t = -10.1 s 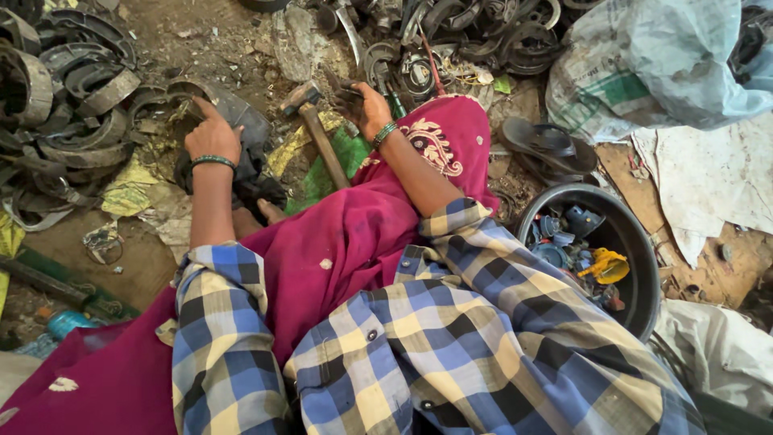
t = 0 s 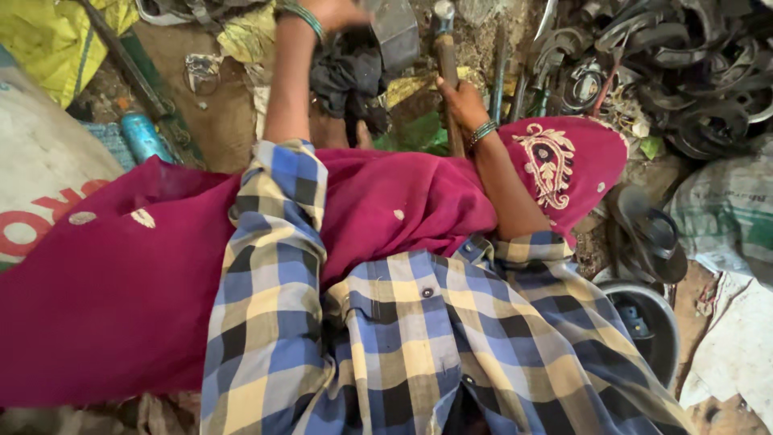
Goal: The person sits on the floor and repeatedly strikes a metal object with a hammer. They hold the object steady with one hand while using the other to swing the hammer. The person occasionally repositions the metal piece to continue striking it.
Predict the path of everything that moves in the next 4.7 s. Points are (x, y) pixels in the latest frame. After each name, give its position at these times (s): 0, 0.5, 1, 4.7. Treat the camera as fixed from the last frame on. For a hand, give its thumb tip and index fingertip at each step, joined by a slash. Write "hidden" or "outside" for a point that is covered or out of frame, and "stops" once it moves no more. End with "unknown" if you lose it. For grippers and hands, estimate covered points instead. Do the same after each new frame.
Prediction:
wooden-handled hammer: (448, 70) (452, 71) (453, 73) (447, 42)
right hand: (431, 66)/(435, 85) (436, 66)/(435, 83) (439, 65)/(438, 75) (443, 45)/(466, 35)

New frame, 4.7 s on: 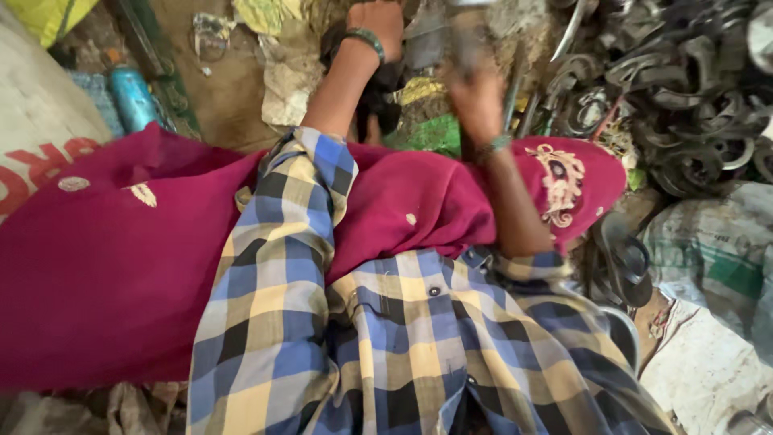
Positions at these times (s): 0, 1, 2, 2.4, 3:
wooden-handled hammer: (469, 51) (517, 35) (685, 46) (471, 60) (467, 73)
right hand: (465, 53)/(487, 47) (503, 38)/(503, 45) (655, 61)/(649, 19) (448, 67)/(463, 69) (452, 81)/(458, 92)

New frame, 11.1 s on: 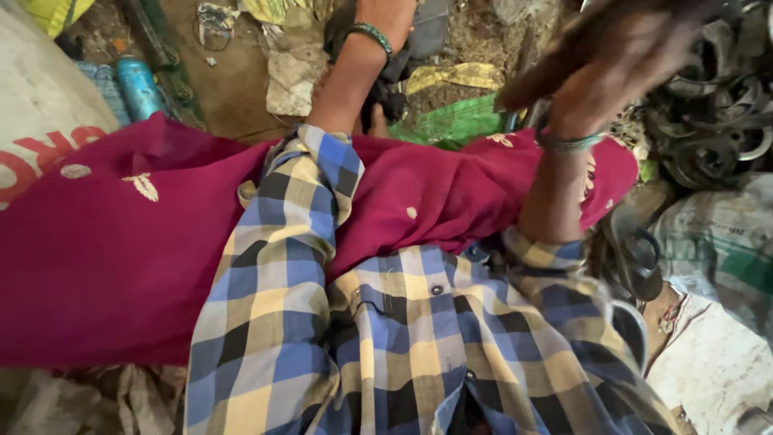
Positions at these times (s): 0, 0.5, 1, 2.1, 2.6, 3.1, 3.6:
wooden-handled hammer: (610, 34) (496, 46) (506, 55) (477, 66) (477, 66) hidden hidden
right hand: (648, 33)/outside (481, 36)/(479, 51) (506, 16)/(485, 39) (414, 107)/(424, 101) (406, 121)/(428, 116) (430, 102)/(452, 92) (434, 103)/(452, 95)

